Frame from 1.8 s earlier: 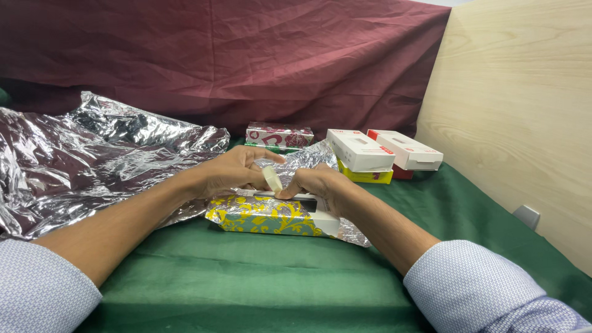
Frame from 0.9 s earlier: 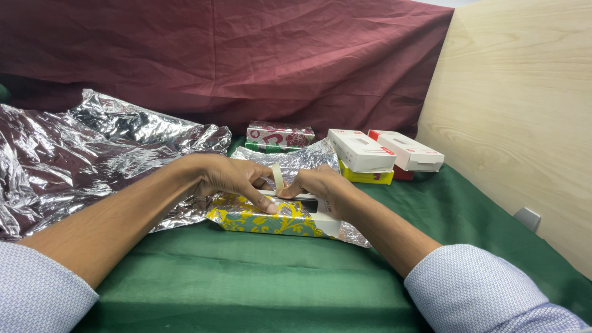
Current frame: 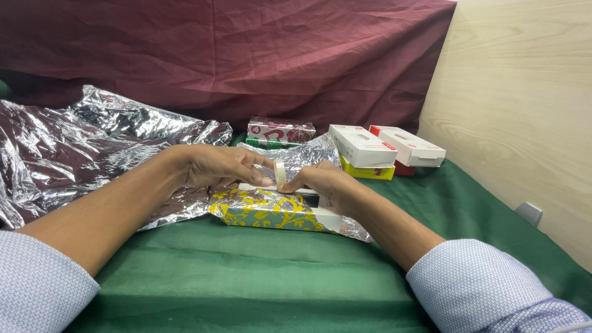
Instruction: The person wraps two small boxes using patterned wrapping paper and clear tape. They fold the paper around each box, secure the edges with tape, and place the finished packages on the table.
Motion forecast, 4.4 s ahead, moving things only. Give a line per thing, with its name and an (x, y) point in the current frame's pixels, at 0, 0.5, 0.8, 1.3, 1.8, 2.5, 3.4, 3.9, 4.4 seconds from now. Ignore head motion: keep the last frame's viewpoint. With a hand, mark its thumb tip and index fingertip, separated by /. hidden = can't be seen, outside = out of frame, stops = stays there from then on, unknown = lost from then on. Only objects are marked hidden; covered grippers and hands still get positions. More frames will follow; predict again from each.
teal pen: hidden hidden hidden hidden hidden hidden hidden (348, 139) (313, 146)
left hand: (268, 184)/(278, 172) (281, 182)/(280, 179) (281, 181)/(285, 179) (281, 177)/(284, 176) (283, 175)/(282, 173) (285, 175)/(286, 178) (280, 175)/(283, 172) (286, 171)/(282, 172) (274, 174)/(278, 164)
right hand: (284, 188)/(291, 188) (286, 180)/(283, 190) (280, 201)/(287, 200) (283, 194)/(283, 192) (283, 187)/(283, 191) (294, 180)/(290, 187) (340, 189)/(343, 192) (340, 137)/(337, 145) (294, 152)/(285, 163)

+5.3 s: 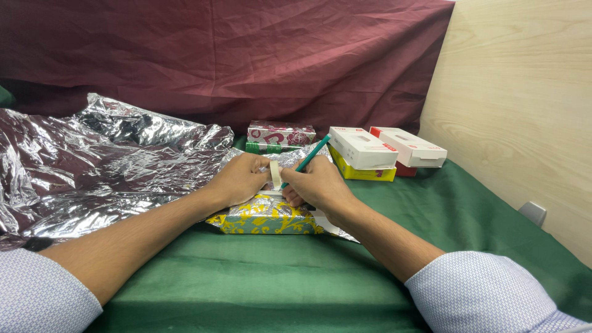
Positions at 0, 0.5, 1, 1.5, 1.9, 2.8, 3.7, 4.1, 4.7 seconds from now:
white box with window: (279, 213) (280, 212) (280, 213) (288, 212) (290, 213) (290, 217) (291, 212) stops
roll of clear tape: (275, 174) (275, 173) (273, 171) (267, 164) (267, 167) (269, 169) (272, 167) (252, 141) (258, 143)
teal pen: (307, 160) (307, 159) (309, 162) (306, 169) (307, 152) (295, 188) (329, 137) (338, 161) (366, 198)
left hand: (277, 176)/(275, 178) (278, 174)/(278, 177) (269, 173)/(268, 179) (271, 166)/(273, 179) (267, 170)/(268, 183) (265, 175)/(266, 186) (273, 169)/(278, 182) (253, 144)/(266, 163) (257, 145)/(271, 168)
right hand: (283, 170)/(285, 185) (281, 170)/(286, 186) (298, 165)/(291, 172) (279, 192)/(292, 183) (281, 193)/(297, 177) (286, 193)/(293, 188) (313, 135)/(310, 160) (337, 176)/(351, 179) (308, 147)/(308, 149)

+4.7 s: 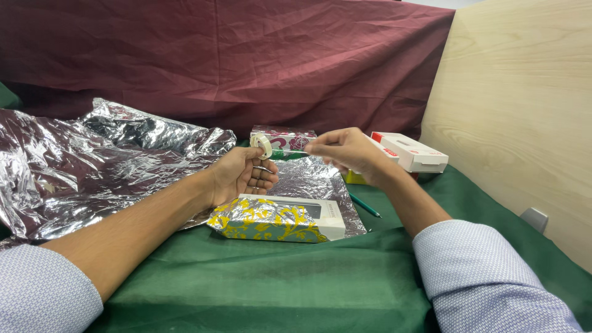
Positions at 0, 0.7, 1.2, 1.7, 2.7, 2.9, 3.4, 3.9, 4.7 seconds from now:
white box with window: (296, 215) (296, 215) (295, 214) (295, 215) (291, 210) (292, 208) (295, 207) (299, 202) (299, 199)
yellow patterned foil wrapping paper: (285, 206) (285, 206) (287, 201) (287, 200) (291, 192) (291, 185) (293, 179) (295, 168) (296, 171)
roll of clear tape: (261, 146) (271, 150) (382, 184) (376, 192) stops
left hand: (261, 148)/(274, 171) (280, 155)/(289, 179) (266, 201)/(269, 199) (258, 208)/(268, 202) (252, 203)/(276, 185) (255, 199)/(280, 182) (275, 196)/(273, 193) (273, 194)/(254, 163) (270, 190)/(234, 169)
right hand: (310, 150)/(311, 153) (278, 158)/(278, 155) (375, 187)/(390, 181) (373, 178)/(384, 174) (325, 164)/(333, 165) (327, 154)/(331, 158) (330, 153)/(332, 155) (334, 135)/(334, 138) (354, 142)/(348, 137)

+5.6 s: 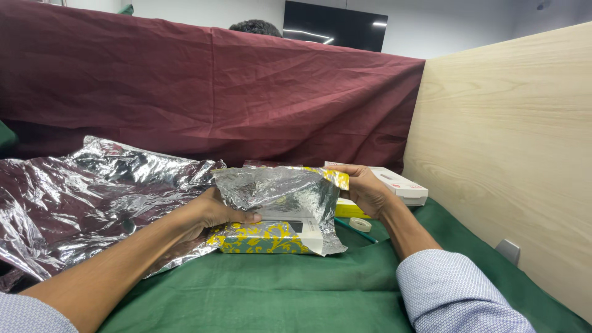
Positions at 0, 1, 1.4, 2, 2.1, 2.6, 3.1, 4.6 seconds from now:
white box with window: (285, 229) (272, 238) (272, 235) (275, 220) (277, 214) (289, 208) (292, 202) (279, 216)
yellow patterned foil wrapping paper: (279, 205) (274, 220) (270, 227) (275, 216) (277, 210) (289, 204) (292, 196) (280, 203)
left hand: (259, 221)/(235, 191) (235, 196)/(244, 197) (237, 196)/(247, 201) (243, 198)/(240, 206) (242, 196)/(242, 201) (225, 173)/(229, 164) (243, 187)/(259, 182) (249, 196)/(254, 201)
right hand: (331, 180)/(322, 168) (311, 224)/(297, 213) (305, 246)/(285, 220) (309, 227)/(297, 216) (314, 220)/(302, 210) (319, 200)/(312, 199) (324, 185)/(312, 192) (314, 198)/(310, 197)

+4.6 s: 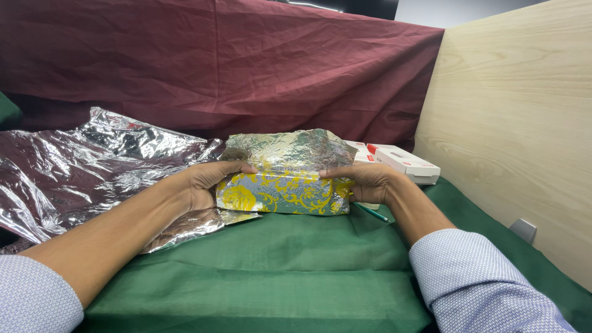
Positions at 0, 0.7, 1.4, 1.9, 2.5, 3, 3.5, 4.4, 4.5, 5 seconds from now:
yellow patterned foil wrapping paper: (287, 179) (286, 178) (285, 180) (283, 182) (283, 182) (281, 185) (278, 190) (279, 195) stops
left hand: (254, 170)/(259, 176) (250, 171)/(257, 175) (249, 169)/(257, 171) (249, 167)/(251, 168) (250, 169)/(249, 172) (253, 171)/(245, 178) (254, 168)/(246, 171) (253, 184)/(245, 187) (253, 184)/(244, 188) (254, 186)/(233, 192)
right hand: (322, 173)/(317, 173) (320, 170)/(319, 166) (316, 175)/(312, 165) (315, 175)/(313, 169) (315, 176)/(316, 172) (311, 175)/(317, 178) (309, 182)/(310, 179) (305, 185)/(314, 187) stops

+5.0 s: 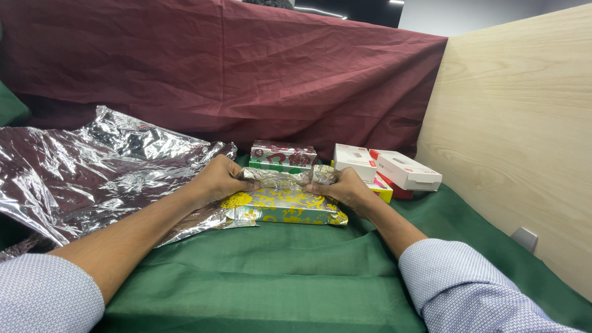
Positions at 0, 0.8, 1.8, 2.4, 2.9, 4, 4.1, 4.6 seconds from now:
white box with window: (285, 204) (285, 208) (283, 209) (284, 211) (282, 210) (282, 194) (283, 192) (256, 197)
yellow patterned foil wrapping paper: (285, 199) (284, 204) (280, 206) (284, 209) (282, 209) (282, 194) (283, 192) (256, 197)
left hand: (258, 189)/(238, 194) (261, 191)/(245, 198) (256, 192)/(259, 184) (268, 224)/(275, 190) (273, 219)/(275, 192) (274, 192)/(274, 186) (275, 190)/(272, 183) (261, 167)/(261, 179)
right hand: (308, 190)/(316, 191) (305, 195)/(296, 156) (290, 223)/(304, 186) (291, 223)/(297, 193) (290, 217)/(294, 198) (297, 208)/(291, 185) (296, 206)/(292, 180) (295, 205)/(280, 178)

